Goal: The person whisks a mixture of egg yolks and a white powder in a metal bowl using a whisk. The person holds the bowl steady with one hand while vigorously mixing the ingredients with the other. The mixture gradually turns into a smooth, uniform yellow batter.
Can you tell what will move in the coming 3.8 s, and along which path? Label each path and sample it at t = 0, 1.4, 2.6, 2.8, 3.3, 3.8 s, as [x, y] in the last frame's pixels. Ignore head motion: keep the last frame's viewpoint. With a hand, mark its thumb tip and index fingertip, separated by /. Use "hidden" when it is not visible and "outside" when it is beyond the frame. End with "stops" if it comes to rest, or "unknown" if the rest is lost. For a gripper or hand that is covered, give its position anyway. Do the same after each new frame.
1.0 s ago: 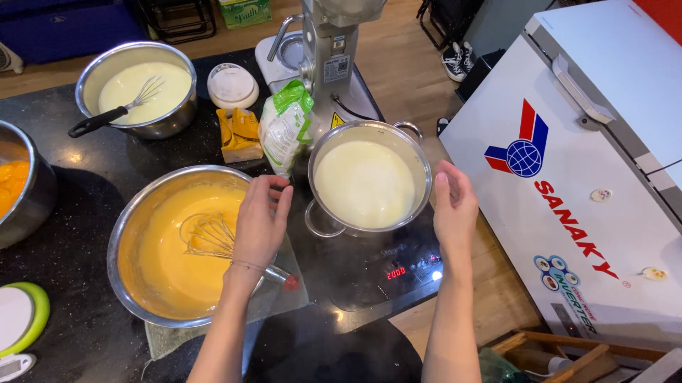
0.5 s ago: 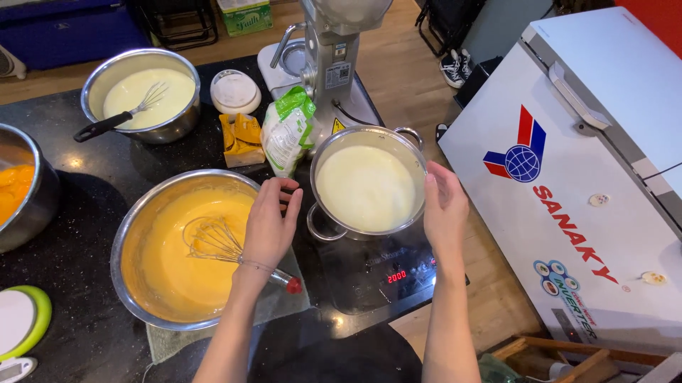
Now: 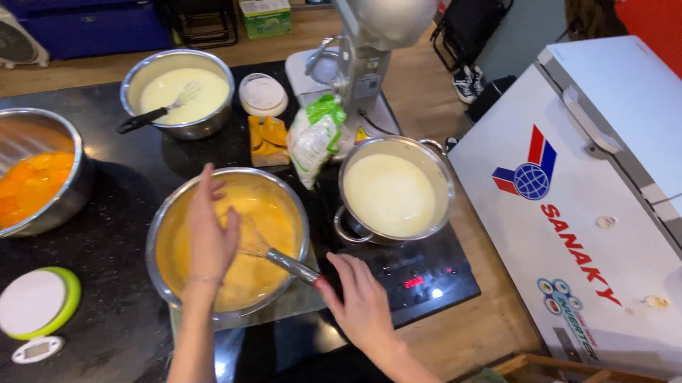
metal whisk with red-tipped handle: [271, 255] [248, 191] [219, 171] [174, 220] [292, 221] [247, 267]
left hand: [228, 209]/[208, 169] [164, 210]/[177, 205] [158, 209]/[176, 205] [145, 210]/[178, 209] [154, 214]/[176, 210] [163, 217]/[183, 216]
right hand: [329, 281]/[336, 251] [266, 165]/[266, 185] [226, 144]/[227, 149] [165, 182]/[169, 193] [307, 189]/[303, 201] [277, 238]/[273, 259]

